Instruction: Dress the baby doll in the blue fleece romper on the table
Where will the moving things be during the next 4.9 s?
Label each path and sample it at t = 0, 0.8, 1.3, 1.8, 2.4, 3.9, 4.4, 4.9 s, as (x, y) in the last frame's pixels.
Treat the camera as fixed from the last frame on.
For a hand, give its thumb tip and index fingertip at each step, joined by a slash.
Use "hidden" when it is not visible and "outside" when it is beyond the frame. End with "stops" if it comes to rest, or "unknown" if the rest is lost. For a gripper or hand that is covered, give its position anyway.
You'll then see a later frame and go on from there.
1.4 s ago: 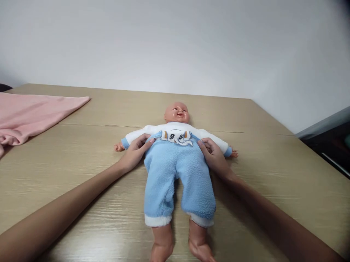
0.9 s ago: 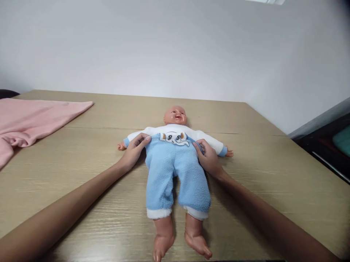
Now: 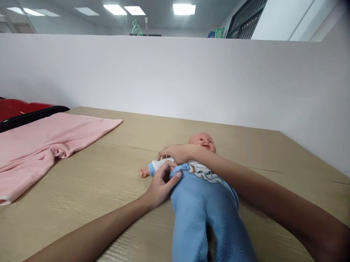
baby doll in white top: (200, 171) (197, 172) (198, 173) (200, 173) (201, 173) (213, 177) (211, 181) (217, 182)
blue fleece romper: (205, 204) (199, 205) (203, 209) (205, 204) (210, 203) (218, 210) (208, 211) (215, 211)
left hand: (181, 171)/(178, 172) (169, 162)/(167, 162) (173, 156)/(169, 157) (184, 156)/(180, 156) (189, 151)/(187, 157) (196, 158)/(195, 157) (235, 176)/(229, 170) (242, 180)/(245, 178)
right hand: (172, 165)/(160, 162) (178, 156)/(172, 156) (179, 159)/(181, 162) (188, 156)/(189, 161) (189, 155)/(193, 163) (268, 196)/(263, 179) (275, 200)/(273, 188) (246, 185)/(241, 166)

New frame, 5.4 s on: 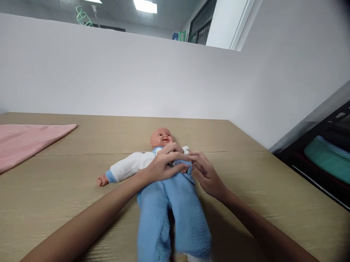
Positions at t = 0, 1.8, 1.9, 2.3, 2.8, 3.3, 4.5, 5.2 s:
left hand: (188, 166)/(190, 164) (173, 148)/(177, 148) (172, 149)/(176, 147) (174, 151)/(176, 149) (161, 154)/(162, 152) (147, 169)/(144, 177) (153, 175)/(143, 178) (150, 176)/(141, 180)

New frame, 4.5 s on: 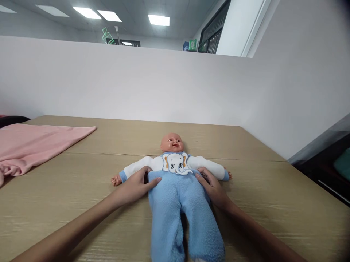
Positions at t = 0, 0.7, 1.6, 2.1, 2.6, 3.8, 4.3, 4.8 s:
baby doll in white top: (175, 172) (175, 172) (175, 172) (176, 171) (175, 172) (144, 156) (142, 157) (140, 155)
blue fleece romper: (180, 198) (180, 197) (180, 198) (179, 200) (179, 200) (137, 191) (129, 193) (132, 188)
left hand: (162, 177)/(152, 180) (159, 178)/(151, 182) (159, 180)/(149, 182) (151, 174)/(147, 174) (153, 172)/(150, 165) (128, 147)/(138, 146) (127, 149)/(137, 150) (127, 149)/(138, 153)
right hand: (195, 173)/(194, 177) (195, 173)/(194, 178) (198, 173)/(198, 172) (216, 179)/(212, 162) (208, 160)/(217, 144) (164, 153)/(167, 152) (145, 178)/(148, 167) (151, 160)/(155, 162)

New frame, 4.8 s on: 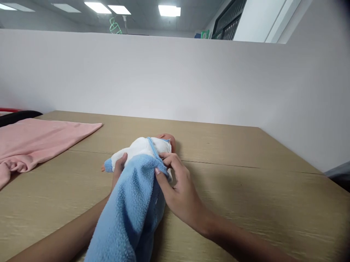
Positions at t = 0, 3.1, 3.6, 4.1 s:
baby doll in white top: (145, 160) hidden hidden (170, 176)
blue fleece romper: (134, 204) (131, 205) (146, 212) (164, 222)
right hand: (158, 170)/(162, 173) (166, 189)/(162, 189) (172, 188)/(175, 179) (199, 178)/(182, 169)

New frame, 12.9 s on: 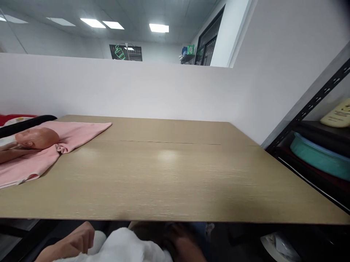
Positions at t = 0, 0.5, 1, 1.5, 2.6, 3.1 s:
baby doll in white top: (126, 249) (143, 238) (168, 223) (168, 177) (169, 153) (169, 150)

